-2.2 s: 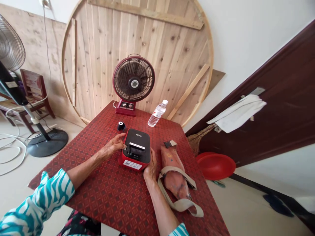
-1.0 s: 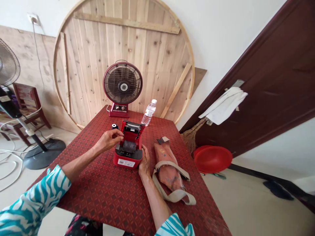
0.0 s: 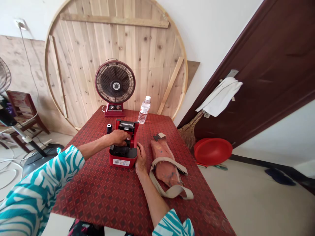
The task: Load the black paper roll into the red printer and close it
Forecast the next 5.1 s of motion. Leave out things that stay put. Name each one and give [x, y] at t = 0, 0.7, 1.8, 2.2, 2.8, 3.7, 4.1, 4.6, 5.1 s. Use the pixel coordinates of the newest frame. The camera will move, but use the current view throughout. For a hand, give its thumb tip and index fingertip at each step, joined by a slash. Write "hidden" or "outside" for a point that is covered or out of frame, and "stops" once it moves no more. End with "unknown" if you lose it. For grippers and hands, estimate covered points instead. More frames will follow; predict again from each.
black paper roll with long loose end: [125, 142] [102, 133] stops
black paper roll with short loose end: [109, 128] [109, 128] [109, 125] [96, 122] [114, 127] [111, 138] [126, 137] [125, 141] [125, 140]
left hand: [125, 145]/[129, 143] [103, 135]/[103, 130] [111, 123]/[109, 125] [99, 122]/[101, 124] [114, 126]/[112, 123] [118, 134]/[113, 134] [130, 141]/[128, 137] [126, 143]/[128, 143] [113, 137]/[114, 137]

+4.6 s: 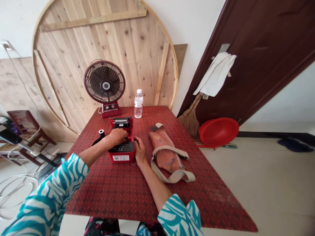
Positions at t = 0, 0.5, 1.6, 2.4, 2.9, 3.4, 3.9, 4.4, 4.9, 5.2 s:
left hand: [124, 140]/[126, 140] [109, 136]/[111, 136] [120, 132]/[120, 130] [120, 134]/[126, 126] [119, 133]/[123, 128] [120, 137]/[122, 137] [113, 130]/[115, 128] [121, 132]/[121, 128] stops
right hand: [135, 141]/[132, 137] [136, 142]/[133, 137] [136, 142]/[132, 137] [135, 141]/[132, 137] [135, 142]/[132, 137] [132, 133]/[128, 129] [131, 131]/[129, 128] [129, 132]/[126, 127] [129, 133]/[127, 132] [127, 134]/[125, 133]

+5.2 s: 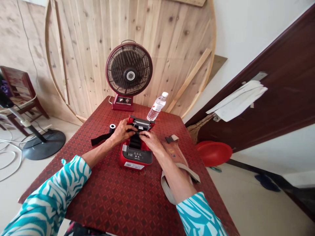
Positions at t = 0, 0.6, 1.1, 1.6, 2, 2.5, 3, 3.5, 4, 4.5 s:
black paper roll with short loose end: [135, 141] [136, 141] [141, 145] stops
left hand: [134, 133]/[137, 131] [133, 135]/[133, 127] [130, 137]/[132, 135] [133, 159]/[137, 158] [129, 162]/[136, 161] [131, 164]/[135, 160] [131, 165]/[135, 160] [132, 163]/[134, 142] [121, 144]/[120, 136] [125, 146]/[123, 137]
right hand: [140, 136]/[138, 134] [141, 137]/[139, 138] [161, 132]/[157, 130] [155, 124]/[152, 119] [154, 122]/[150, 117] [156, 132]/[149, 128] [154, 148]/[146, 143] [151, 155]/[144, 147] [161, 152]/[154, 143] [156, 151]/[150, 144]

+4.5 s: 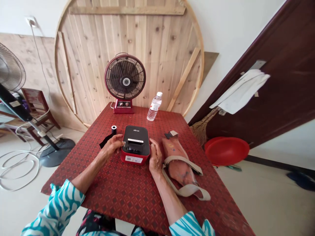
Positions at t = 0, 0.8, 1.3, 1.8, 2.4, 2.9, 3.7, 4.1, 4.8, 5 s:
red printer with black hinged lid: [135, 145] [136, 143] [142, 141] stops
black paper roll with long loose end: [114, 130] [114, 130] [114, 130] [114, 130] [114, 130] [114, 130] [116, 128] [118, 133] [139, 141] [146, 144]
black paper roll with short loose end: [136, 138] [136, 138] [138, 137] [140, 138] [98, 114] [107, 125] hidden hidden [107, 126] [107, 126]
left hand: [125, 143]/[123, 136] [125, 141]/[124, 135] [134, 141]/[139, 140] [136, 141]/[138, 139] [99, 115]/[99, 109] [107, 128]/[107, 123] [115, 127]/[119, 125] [113, 130]/[116, 126] [131, 143]/[134, 139] [141, 151]/[142, 141]
right hand: [153, 145]/[149, 140] [152, 144]/[148, 140] [151, 144]/[147, 139] [151, 143]/[146, 140] [150, 143]/[147, 140] [150, 143]/[147, 139] [149, 143]/[146, 140] [149, 144]/[146, 140] [156, 144]/[152, 140] [149, 151]/[145, 143]

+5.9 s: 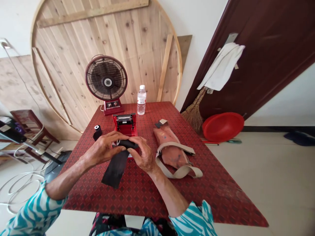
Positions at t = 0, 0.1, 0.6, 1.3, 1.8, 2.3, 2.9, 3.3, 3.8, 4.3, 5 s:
red printer with black hinged lid: [125, 130] [125, 130] [125, 130] [125, 130] [125, 130] [120, 137] [121, 140] [124, 141] [127, 141] stops
black paper roll with long loose end: [127, 144] [113, 133] [126, 135] [126, 139] stops
left hand: [123, 146]/[127, 137] [114, 136]/[114, 128] [124, 135]/[125, 131] [124, 142]/[127, 141] [123, 155]/[126, 150] [125, 161]/[126, 149] [115, 152]/[116, 137] [114, 147]/[117, 140] [123, 145]/[115, 129] [123, 149]/[114, 131] [114, 142]/[113, 135]
right hand: [130, 148]/[129, 138] [142, 140]/[141, 130] [146, 136]/[142, 132] [146, 136]/[142, 132] [145, 136]/[142, 133] [138, 115]/[135, 112] [140, 140]/[133, 134] [141, 141]/[134, 135] [144, 139]/[141, 132] [142, 141]/[138, 133] [126, 162]/[119, 153]

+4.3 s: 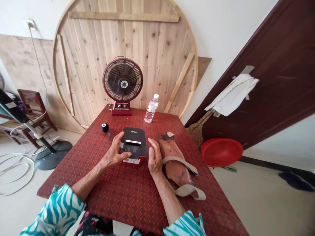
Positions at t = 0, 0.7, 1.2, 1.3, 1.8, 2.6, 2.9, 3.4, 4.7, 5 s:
black paper roll with long loose end: [133, 143] [133, 143] [133, 143] [133, 143] [133, 143] [133, 139] [133, 139] [134, 139] [105, 130] [101, 134]
left hand: [130, 153]/[124, 133] [122, 144]/[120, 136] [122, 145]/[121, 136] [122, 145]/[121, 136] [121, 144]/[121, 137] [133, 144]/[135, 145] [133, 143]/[137, 142] [133, 142]/[139, 137] [108, 131]/[104, 126] [103, 130]/[105, 127]
right hand: [151, 150]/[148, 140] [131, 167]/[126, 156] [130, 167]/[126, 160] [131, 167]/[126, 160] [136, 169]/[130, 158] [153, 151]/[148, 144] stops

